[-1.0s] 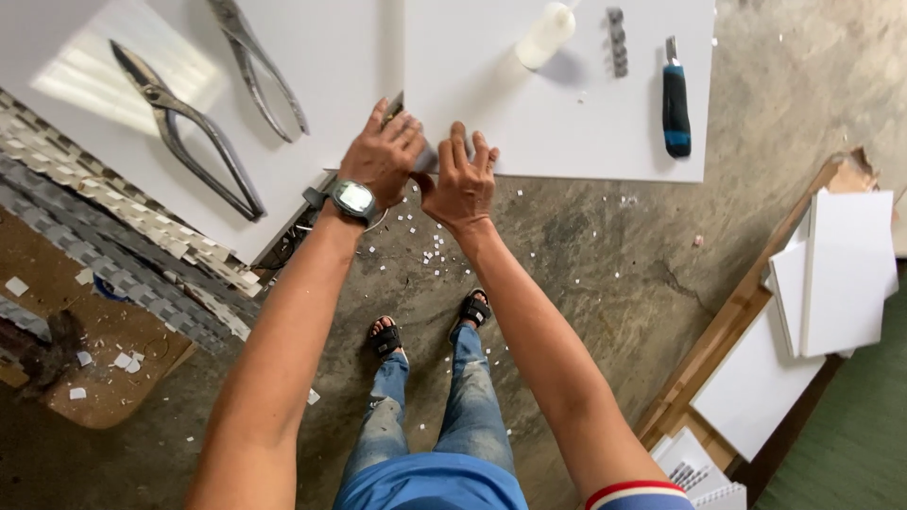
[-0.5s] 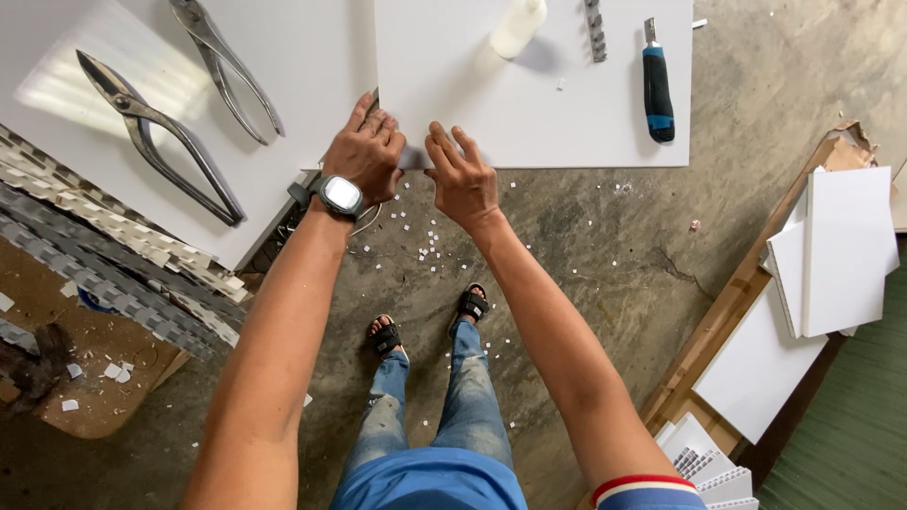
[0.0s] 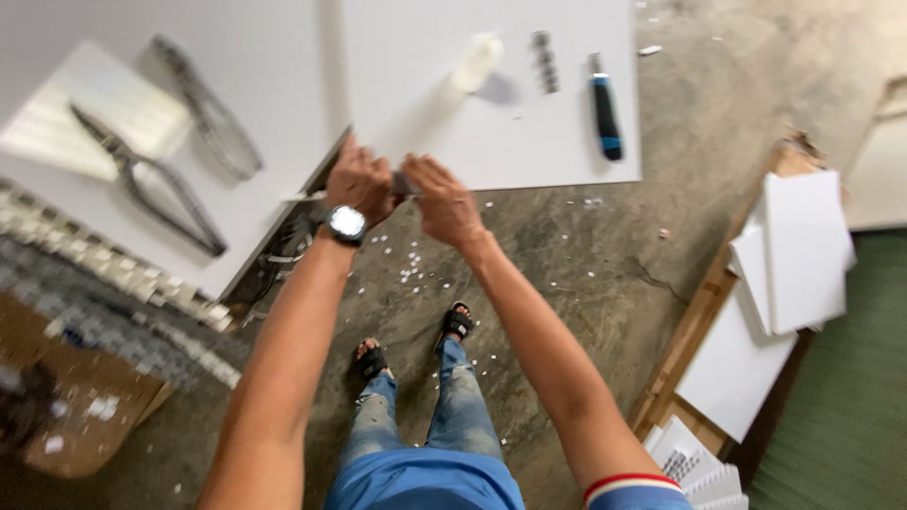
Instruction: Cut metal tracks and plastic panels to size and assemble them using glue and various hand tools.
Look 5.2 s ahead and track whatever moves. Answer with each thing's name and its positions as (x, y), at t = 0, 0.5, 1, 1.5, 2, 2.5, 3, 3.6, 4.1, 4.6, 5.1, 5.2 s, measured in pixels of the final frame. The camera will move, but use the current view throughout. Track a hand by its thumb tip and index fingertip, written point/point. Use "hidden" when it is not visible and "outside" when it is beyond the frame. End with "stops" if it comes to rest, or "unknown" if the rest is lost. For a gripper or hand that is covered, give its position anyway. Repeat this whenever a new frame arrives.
blue and black utility knife: (604, 111) (604, 111) (588, 129) (512, 227) (425, 215) (448, 252) (417, 244) (419, 286) (589, 210) (605, 224) (500, 189) (486, 196)
left hand: (406, 178)/(375, 173) (423, 189)/(404, 154) (381, 243)/(364, 245) (424, 222)/(377, 258) (432, 224)/(387, 249) (355, 274)/(336, 270) (262, 209)/(255, 187) (326, 260)/(325, 259) (463, 255)/(438, 251) (491, 217)/(441, 258) (412, 291)/(400, 293) (383, 291)/(384, 287)
right hand: (422, 190)/(402, 163) (619, 192)/(627, 177) (583, 156)/(593, 133) (522, 222)/(496, 222) (442, 227)/(415, 201) (460, 259)/(449, 254) (415, 257)/(414, 254) (424, 282)/(425, 236) (586, 200)/(571, 196) (608, 225)/(566, 189) (479, 215)/(465, 206) (465, 204)/(450, 206)

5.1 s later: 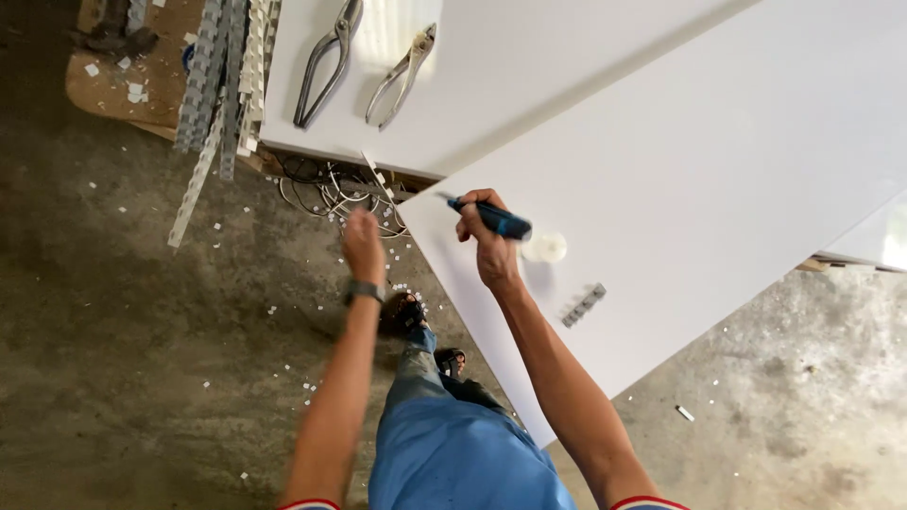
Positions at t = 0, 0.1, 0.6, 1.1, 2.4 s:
blue and black utility knife: (490, 217) (479, 208) (467, 182) (460, 174) (456, 166)
left hand: (369, 213)/(363, 209) (357, 185)/(362, 189) (393, 161)/(391, 181) (399, 164)/(396, 176) (396, 173)/(402, 186)
right hand: (459, 209)/(463, 201) (463, 192)/(456, 186) (435, 179)/(435, 176) (427, 176)/(434, 184) (427, 187)/(425, 195)

